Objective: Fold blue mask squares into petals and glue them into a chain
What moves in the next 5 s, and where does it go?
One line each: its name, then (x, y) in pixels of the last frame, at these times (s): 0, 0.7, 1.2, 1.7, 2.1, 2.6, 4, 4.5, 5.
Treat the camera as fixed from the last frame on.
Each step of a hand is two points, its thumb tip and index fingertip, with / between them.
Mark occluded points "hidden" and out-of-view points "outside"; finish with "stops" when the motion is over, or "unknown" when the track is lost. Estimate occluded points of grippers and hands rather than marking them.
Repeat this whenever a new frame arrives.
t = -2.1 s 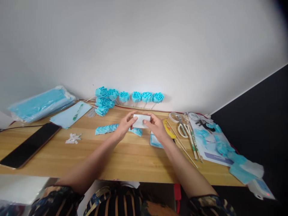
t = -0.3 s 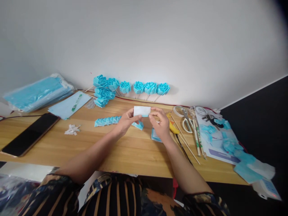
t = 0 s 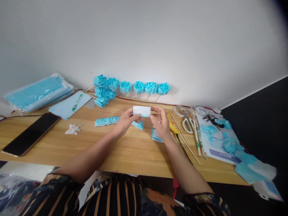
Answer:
blue and white mask square: (142, 112) (144, 113) (147, 113) (144, 114) (146, 114) (145, 118) (152, 121) (151, 121) (149, 122)
left hand: (142, 115)/(141, 113) (143, 116)/(140, 111) (146, 118)/(145, 120) (143, 115)/(141, 120) (142, 113)/(141, 120) (144, 116)/(140, 122) (143, 121)/(144, 117) (142, 114)/(143, 119) (148, 123)/(145, 125)
right hand: (151, 115)/(152, 107) (147, 118)/(149, 105) (149, 117)/(152, 104) (146, 118)/(147, 105) (144, 120)/(147, 106) (149, 115)/(149, 105) (151, 114)/(154, 103) (149, 116)/(151, 106) (147, 117)/(148, 107)

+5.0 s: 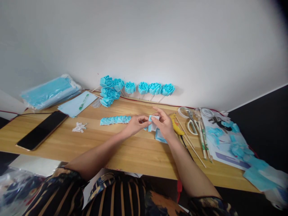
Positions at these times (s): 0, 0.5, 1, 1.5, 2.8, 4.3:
blue and white mask square: (153, 122) (152, 124) (151, 122) (145, 111) stops
left hand: (152, 123)/(149, 125) (152, 123)/(146, 127) (150, 123)/(148, 128) (144, 110)/(141, 116) (147, 115)/(148, 112) (146, 115)/(147, 111)
right hand: (151, 117)/(152, 108) (150, 119)/(150, 109) (150, 119)/(150, 108) (156, 117)/(154, 107) (150, 118)/(149, 117) (149, 121)/(145, 117)

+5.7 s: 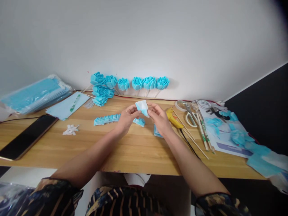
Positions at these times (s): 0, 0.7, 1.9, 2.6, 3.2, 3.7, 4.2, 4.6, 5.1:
blue and white mask square: (142, 108) (146, 107) (142, 117) (142, 116) (142, 116) (141, 116) (144, 117) stops
left hand: (143, 111)/(143, 108) (144, 110)/(145, 110) (145, 110)/(145, 116) (143, 110)/(142, 114) (144, 110)/(142, 115) (143, 110)/(140, 114) (144, 111)/(142, 115) stops
right hand: (147, 110)/(147, 104) (146, 112)/(147, 103) (148, 114)/(145, 115) (147, 111)/(146, 118) (144, 115)/(144, 118) (145, 113)/(143, 120) (142, 117)/(144, 121) (146, 114)/(145, 117) (147, 111)/(148, 114)

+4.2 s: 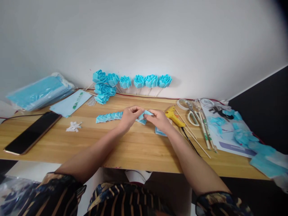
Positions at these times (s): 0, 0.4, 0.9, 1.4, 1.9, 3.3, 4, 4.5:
blue and white mask square: (146, 115) (147, 112) (146, 114) (146, 111) (148, 111) (147, 111) (144, 107) (143, 106)
right hand: (144, 115)/(146, 119) (147, 112)/(147, 115) (149, 109)/(149, 112) (146, 111)/(145, 104) (147, 111)/(147, 101) (147, 112)/(146, 102) (153, 110)/(148, 101) (146, 112)/(144, 113)

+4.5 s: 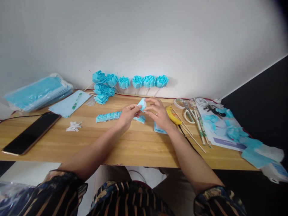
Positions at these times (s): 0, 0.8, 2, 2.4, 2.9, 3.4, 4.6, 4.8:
blue and white mask square: (142, 105) (144, 105) (144, 108) (143, 106) (141, 105) (142, 106) (152, 119) (142, 102)
yellow hot glue gun: (173, 116) (173, 116) (173, 116) (173, 116) (173, 116) (173, 116) (192, 97) (193, 104)
left hand: (143, 106)/(140, 111) (144, 106)/(142, 112) (146, 110)/(142, 114) (145, 108)/(141, 114) (143, 107)/(140, 113) (144, 108)/(140, 112) (155, 122)/(151, 125) (143, 103)/(139, 110)
right hand: (145, 111)/(143, 112) (146, 109)/(148, 110) (147, 110)/(146, 108) (151, 106)/(147, 103) (153, 103)/(150, 101) (189, 109)/(184, 105) (194, 99)/(187, 95) (190, 104)/(185, 98)

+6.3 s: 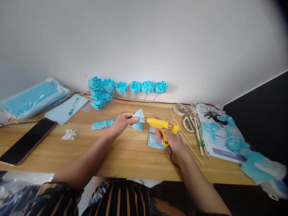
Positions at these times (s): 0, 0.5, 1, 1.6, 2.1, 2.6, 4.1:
blue and white mask square: (139, 115) (139, 115) (142, 120) (143, 122) (143, 121) (142, 121) (140, 116)
left hand: (140, 119)/(134, 123) (140, 118)/(134, 123) (143, 122)/(137, 127) (144, 125)/(138, 127) (132, 111)/(138, 127) (138, 115)/(138, 126) (136, 113)/(135, 124)

